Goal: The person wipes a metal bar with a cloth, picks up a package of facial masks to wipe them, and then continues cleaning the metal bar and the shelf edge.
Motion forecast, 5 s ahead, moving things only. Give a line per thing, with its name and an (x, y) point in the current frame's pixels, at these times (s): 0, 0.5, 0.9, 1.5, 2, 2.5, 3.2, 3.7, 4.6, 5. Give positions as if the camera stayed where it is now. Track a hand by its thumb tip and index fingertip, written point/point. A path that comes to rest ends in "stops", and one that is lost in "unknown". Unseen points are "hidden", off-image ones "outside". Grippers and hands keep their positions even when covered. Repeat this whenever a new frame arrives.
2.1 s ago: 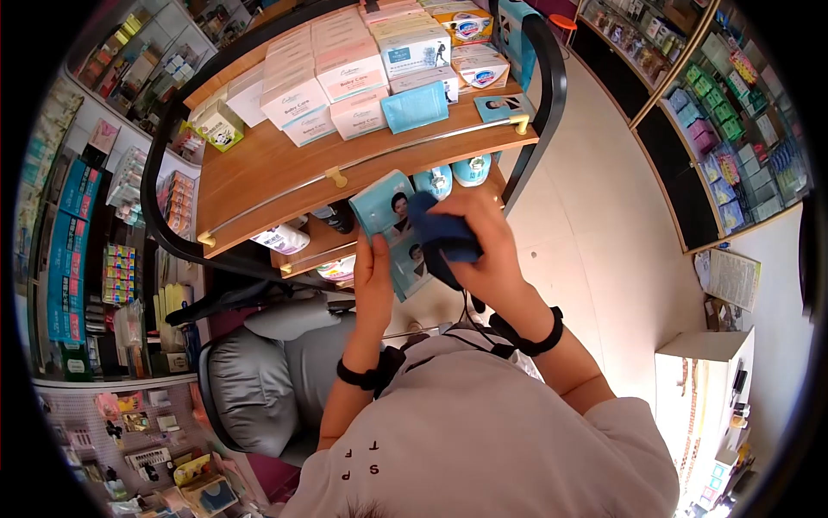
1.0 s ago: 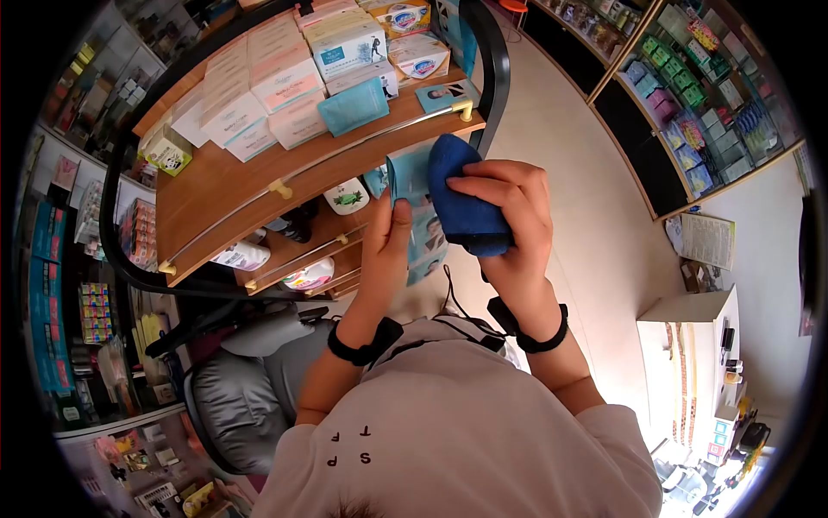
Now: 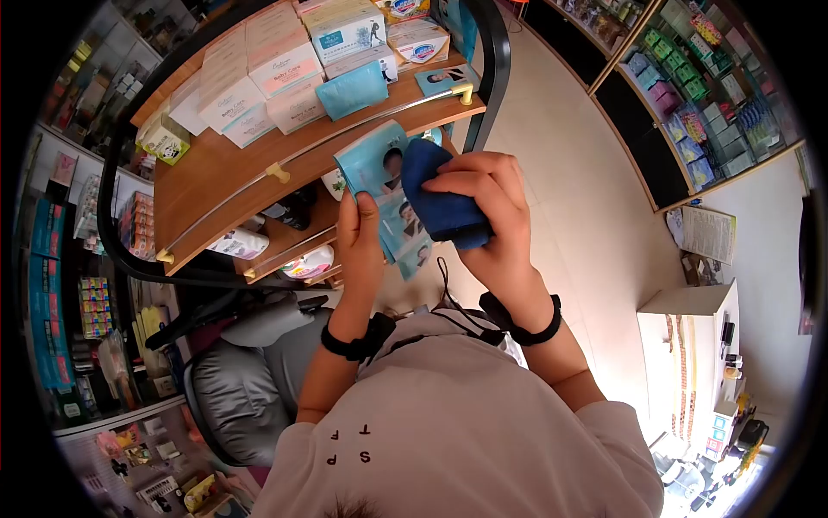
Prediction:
dark blue cloth: (440, 194) (421, 205) (400, 223) (445, 207) (412, 223) (427, 271) (443, 188) (421, 115) (542, 203) (557, 204)
folded strip of teal facial mask packets: (389, 197) (383, 195) (368, 176) (399, 196) (355, 169) (298, 190) (359, 141) (333, 107) (375, 100) (356, 107)
left hand: (362, 190)/(371, 172) (358, 192)/(365, 170) (346, 189)/(358, 167) (381, 187)/(391, 166) (333, 176)/(350, 167) (227, 201)/(233, 167) (286, 152)/(259, 131) (299, 119)/(281, 104) (394, 82)/(390, 65) (530, 180)/(523, 151)
right hand: (445, 211)/(432, 178) (428, 223)/(411, 194) (414, 240)/(390, 219) (440, 226)/(431, 202) (417, 250)/(393, 232) (427, 257)/(401, 211) (433, 152)/(433, 113) (403, 82)/(402, 44) (551, 181)/(559, 157) (572, 182)/(575, 178)

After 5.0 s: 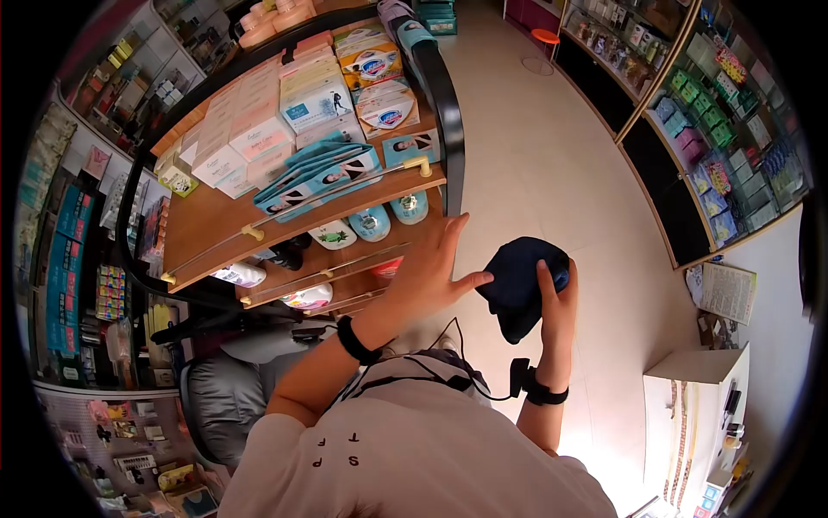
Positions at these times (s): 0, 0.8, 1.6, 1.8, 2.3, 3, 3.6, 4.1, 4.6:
dark blue cloth: (521, 282) (343, 240) (183, 294) (183, 290) (207, 270) (205, 264) (199, 257) (211, 260) (229, 243)
left hand: (479, 261)/(474, 230) (299, 269)/(295, 252) (168, 318)/(158, 300) (167, 314)/(160, 296) (190, 294)/(185, 271) (204, 285)/(190, 265) (195, 281)/(179, 260) (216, 281)/(197, 256) (234, 260)/(222, 234)
right hand: (539, 260)/(549, 253) (419, 249)/(380, 218) (216, 294)/(184, 279) (212, 293)/(181, 276) (238, 276)/(210, 250) (226, 278)/(203, 245) (216, 271)/(202, 238) (225, 286)/(212, 250) (241, 264)/(235, 229)

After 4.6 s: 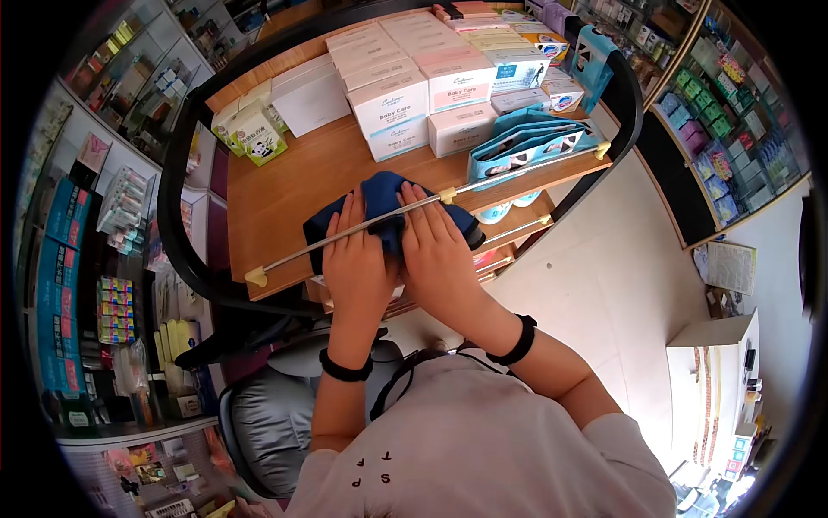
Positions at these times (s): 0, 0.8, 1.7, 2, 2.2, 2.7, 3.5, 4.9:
dark blue cloth: (386, 218) (329, 261) (356, 261) (388, 256) (430, 244) (453, 234) (346, 260) (373, 265)
left hand: (385, 243)/(370, 206) (328, 291)/(308, 272) (338, 296)/(306, 254) (362, 289)/(334, 243) (402, 277)/(382, 225) (436, 271)/(413, 223) (332, 289)/(303, 247) (350, 298)/(324, 252)
right hand: (409, 246)/(406, 197) (353, 284)/(334, 238) (396, 260)/(359, 229) (434, 255)/(394, 226) (480, 252)/(442, 226) (499, 245)/(463, 218) (392, 265)/(355, 241) (429, 266)/(392, 263)

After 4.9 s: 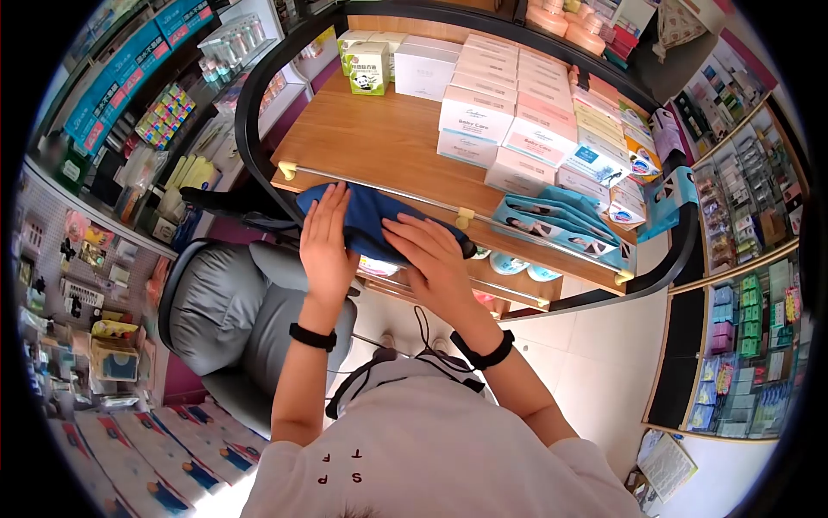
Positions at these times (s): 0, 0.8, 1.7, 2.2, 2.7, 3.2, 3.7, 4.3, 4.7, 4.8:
dark blue cloth: (375, 224) (458, 249) (364, 215) (350, 215) (434, 242) (398, 230) (322, 207) (397, 229) (501, 265) (528, 272)
left hand: (342, 236)/(348, 188) (414, 261)/(427, 216) (340, 217)/(339, 178) (321, 216)/(322, 178) (403, 256)/(405, 212) (368, 250)/(370, 202) (302, 220)/(289, 182) (363, 249)/(359, 203) (463, 275)/(475, 241) (487, 281)/(506, 249)
right hand: (415, 257)/(388, 231) (502, 284)/(483, 257) (408, 250)/(382, 215) (392, 251)/(367, 213) (476, 279)/(455, 245) (445, 265)/(414, 229) (352, 237)/(323, 197) (434, 260)/(410, 230) (542, 292)/(530, 269) (567, 298)/(555, 277)

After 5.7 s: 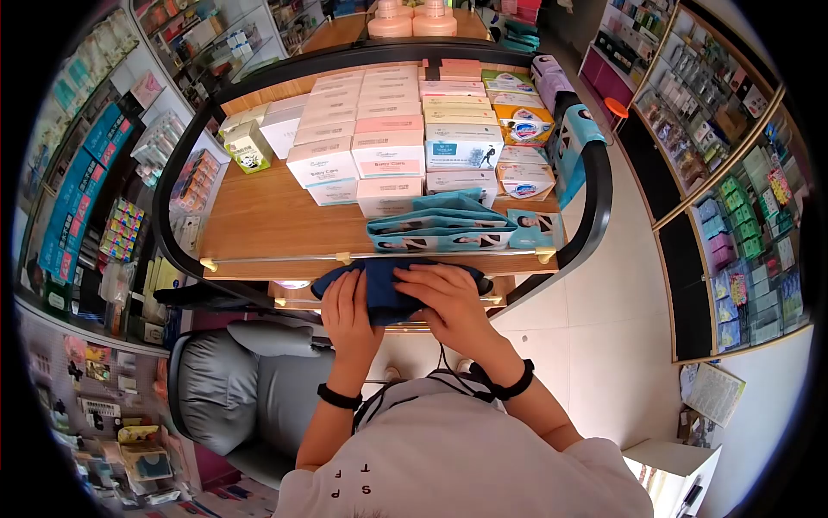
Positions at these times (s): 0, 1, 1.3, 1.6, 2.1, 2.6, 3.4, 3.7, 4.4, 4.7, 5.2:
dark blue cloth: (392, 287) (502, 284) (444, 287) (375, 287) (449, 289) (545, 288) (538, 280) (534, 278) (338, 285) (337, 287) (458, 284)
left hand: (377, 300)/(364, 270) (475, 299)/(487, 268) (420, 301)/(429, 271) (353, 303)/(350, 273) (420, 304)/(417, 271) (517, 304)/(535, 273) (511, 297)/(526, 271) (506, 298)/(521, 270) (318, 308)/(314, 276) (316, 310)/(310, 277) (428, 303)/(435, 275)
right hand: (428, 305)/(401, 283) (535, 300)/(518, 280) (483, 305)/(462, 286) (407, 307)/(385, 288) (482, 302)/(464, 284) (572, 299)/(563, 286) (555, 287)/(556, 274) (561, 295)/(564, 274) (377, 302)/(352, 281) (376, 303)/(349, 279) (493, 293)/(477, 278)

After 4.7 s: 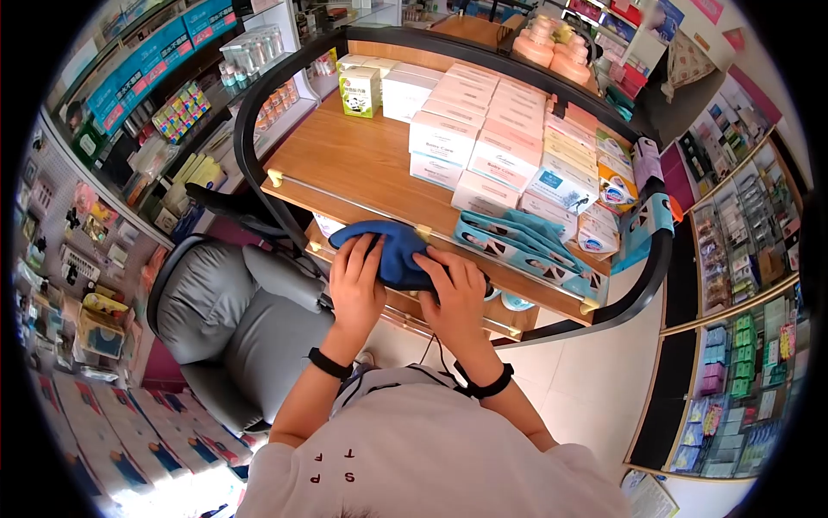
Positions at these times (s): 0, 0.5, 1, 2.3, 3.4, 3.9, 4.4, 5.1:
dark blue cloth: (402, 255) (509, 300) (532, 312) (488, 288) (562, 326) (570, 316) (566, 326) (571, 314)
left hand: (368, 268)/(380, 235) (475, 306)/(494, 283) (499, 317)/(519, 302) (439, 290)/(462, 268) (538, 333)/(566, 318) (511, 324)/(541, 305) (554, 340)/(577, 324) (512, 322)/(540, 300)
right hand: (432, 285)/(422, 252) (534, 321)/(529, 302) (556, 334)/(548, 319) (525, 315)/(521, 297) (576, 342)/(587, 333) (602, 325)/(618, 329) (561, 339)/(573, 333) (607, 316)/(623, 324)

